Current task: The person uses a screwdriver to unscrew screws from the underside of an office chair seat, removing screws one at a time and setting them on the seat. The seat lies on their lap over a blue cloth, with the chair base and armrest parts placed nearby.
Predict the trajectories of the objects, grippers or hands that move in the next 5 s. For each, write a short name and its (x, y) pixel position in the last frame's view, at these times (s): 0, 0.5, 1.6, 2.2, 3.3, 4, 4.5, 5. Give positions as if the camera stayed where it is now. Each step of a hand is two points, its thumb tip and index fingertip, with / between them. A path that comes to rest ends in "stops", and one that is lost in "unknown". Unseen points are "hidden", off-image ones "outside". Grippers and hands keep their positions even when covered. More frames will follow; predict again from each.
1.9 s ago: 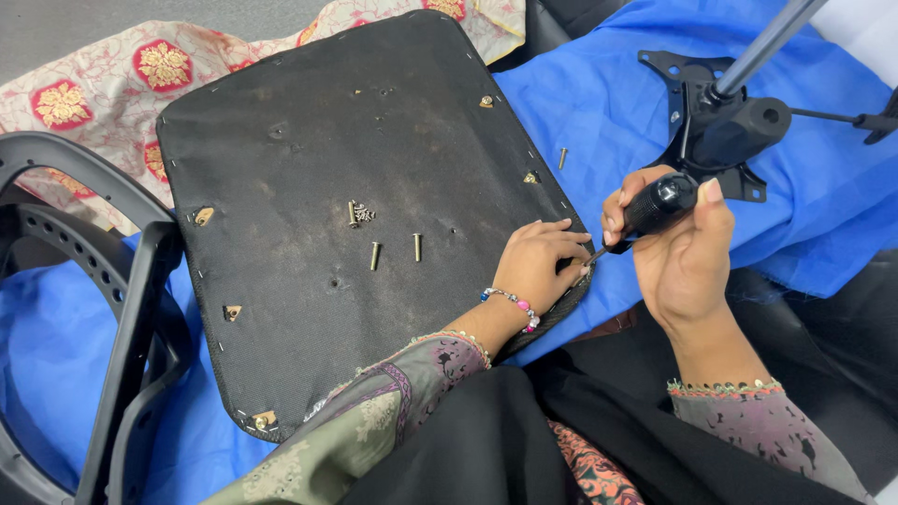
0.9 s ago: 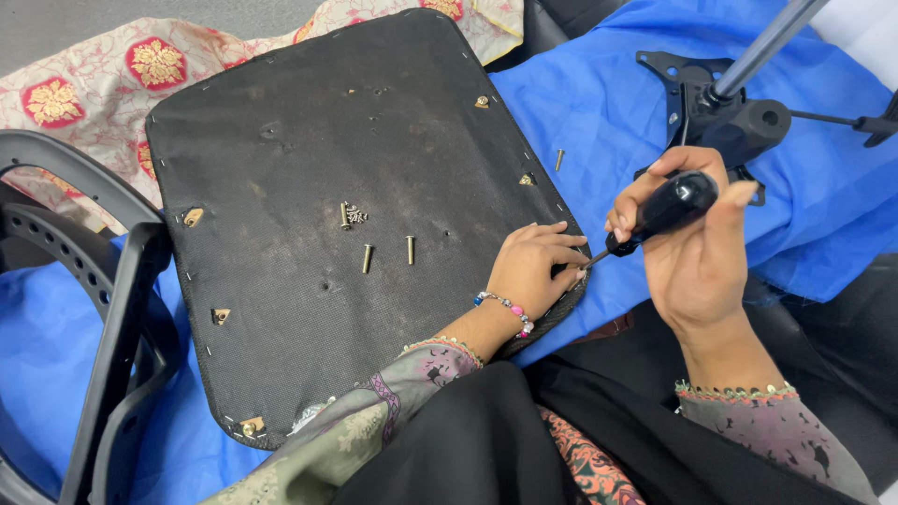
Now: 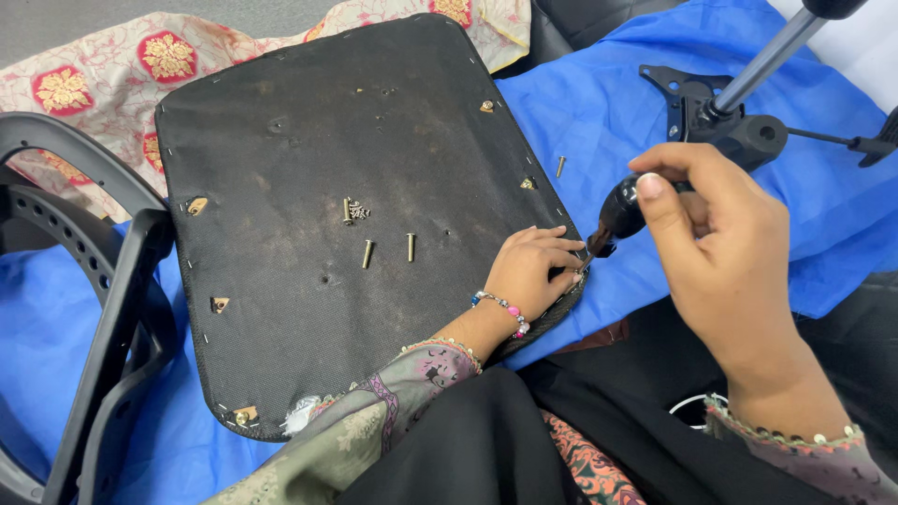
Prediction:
black-handled screwdriver: (619, 216) (625, 228) (630, 231) (624, 220) (633, 213) (625, 223) (642, 229) (644, 230)
right hand: (655, 180)/(645, 173) (636, 190)/(628, 184) (650, 161)/(680, 171) (651, 193)/(625, 186) (656, 163)/(661, 141) (677, 154)/(627, 186) (665, 165)/(691, 179) (670, 176)/(644, 186)

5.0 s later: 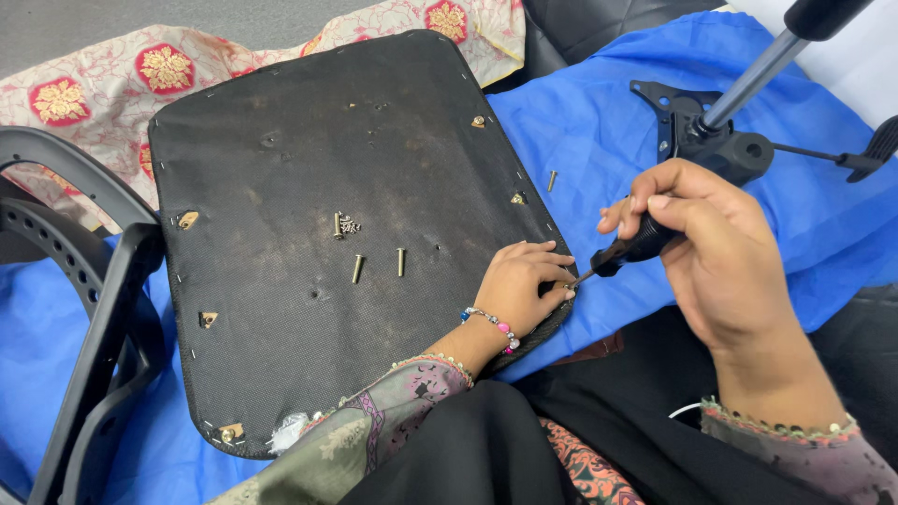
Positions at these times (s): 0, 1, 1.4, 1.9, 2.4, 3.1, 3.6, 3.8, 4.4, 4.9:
black-handled screwdriver: (633, 245) (628, 231) (617, 242) (614, 234) (620, 241) (619, 256) (624, 233) (629, 227) (634, 240) (630, 232)
right hand: (657, 193)/(632, 202) (643, 203)/(626, 193) (629, 191)/(654, 177) (628, 215)/(608, 197) (620, 206)/(625, 171) (630, 198)/(627, 187) (631, 213)/(657, 156) (662, 203)/(645, 179) (654, 185)/(689, 187) (661, 163)/(638, 166)

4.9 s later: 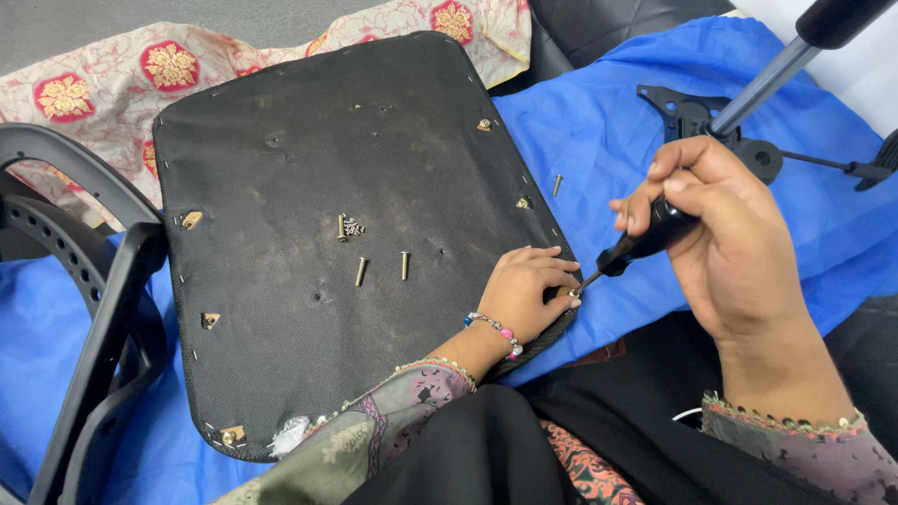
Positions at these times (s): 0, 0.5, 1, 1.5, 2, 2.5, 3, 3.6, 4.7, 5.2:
black-handled screwdriver: (641, 241) (632, 249) (636, 244) (641, 253) (626, 236) (636, 247) (633, 238) (638, 253) (636, 256) (623, 245)
right hand: (674, 172)/(651, 175) (629, 207)/(667, 225) (647, 204)/(642, 192) (655, 203)/(672, 199) (651, 206)/(622, 188) (647, 185)/(638, 187) (652, 215)/(650, 188) (655, 186)/(663, 179) (635, 210)/(624, 217) (625, 245)/(646, 183)

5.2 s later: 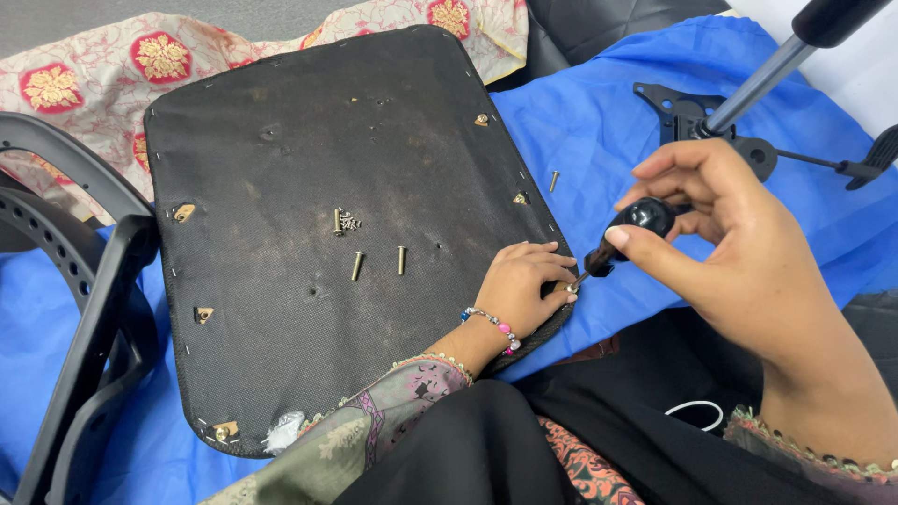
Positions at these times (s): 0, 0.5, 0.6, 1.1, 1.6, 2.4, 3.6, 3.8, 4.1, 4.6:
black-handled screwdriver: (619, 240) (631, 240) (633, 240) (635, 248) (639, 248) (622, 246) (626, 235) (610, 229) (621, 228) (623, 243)
right hand: (621, 239)/(642, 177) (631, 195)/(655, 190) (637, 205)/(656, 192) (637, 245)/(623, 202) (642, 194)/(664, 188) (612, 222)/(636, 201) (611, 212)/(672, 168) (626, 209)/(624, 179) (685, 193)/(628, 178) (689, 192)/(619, 212)

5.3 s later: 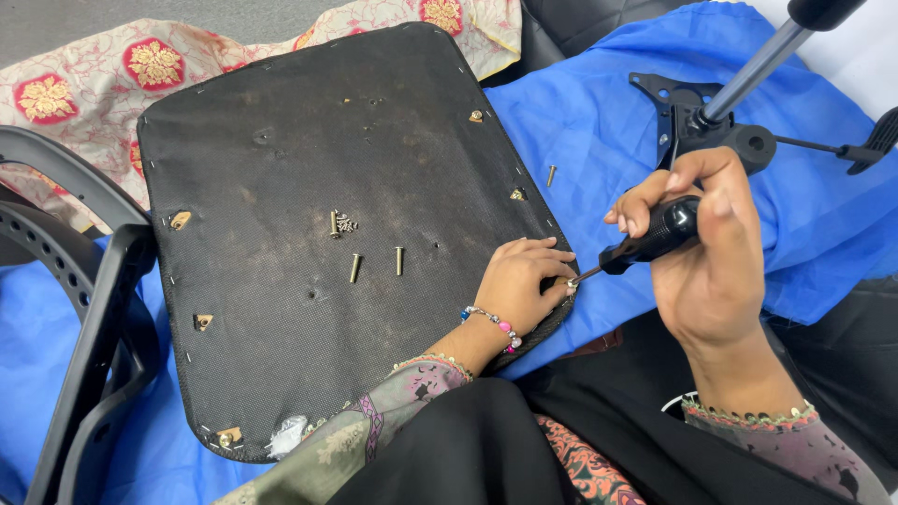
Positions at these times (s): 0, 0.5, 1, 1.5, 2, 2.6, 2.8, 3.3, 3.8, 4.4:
black-handled screwdriver: (645, 240) (644, 228) (637, 229) (636, 231) (648, 238) (649, 235) (643, 233) (637, 220) (646, 231) (639, 233)
right hand: (713, 194)/(675, 200) (710, 185)/(654, 180) (716, 179)/(649, 188) (682, 202)/(658, 191) (724, 200)/(675, 207) (735, 171)/(663, 194) (667, 209)/(673, 174) (639, 232)/(669, 153) (650, 231)/(658, 179) (649, 197)/(633, 202)

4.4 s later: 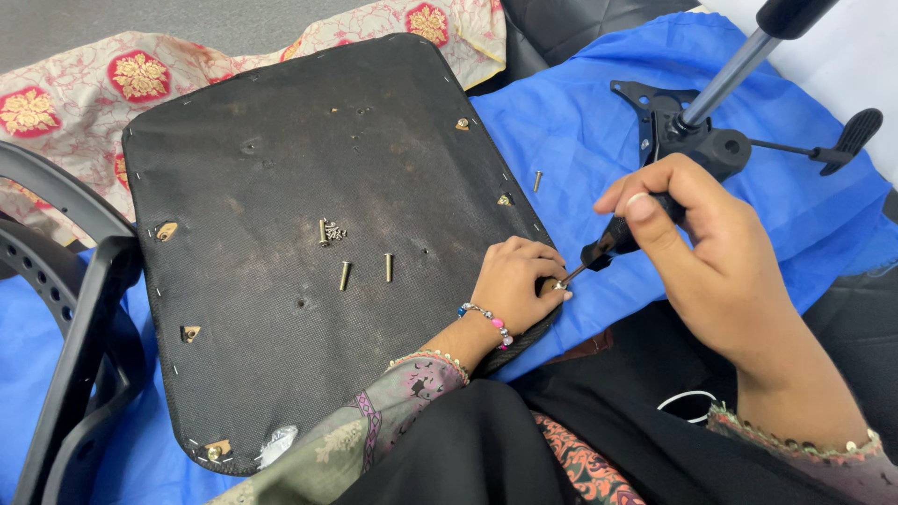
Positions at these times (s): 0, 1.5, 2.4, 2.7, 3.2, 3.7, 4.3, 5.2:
black-handled screwdriver: (620, 234) (604, 233) (610, 230) (619, 228) (612, 214) (629, 214) (676, 203) (555, 259)
left hand: (568, 296)/(562, 282) (566, 295)/(561, 282) (567, 294)/(560, 281) (567, 294)/(560, 280) (566, 294)/(560, 281) (565, 295)/(559, 283) (571, 300)/(551, 289) (561, 298)/(561, 255)
right hand: (628, 199)/(614, 205) (620, 236)/(618, 190) (656, 210)/(616, 210) (621, 236)/(626, 195) (643, 216)/(622, 167) (634, 201)/(654, 132) (744, 173)/(768, 158) (604, 232)/(600, 237)

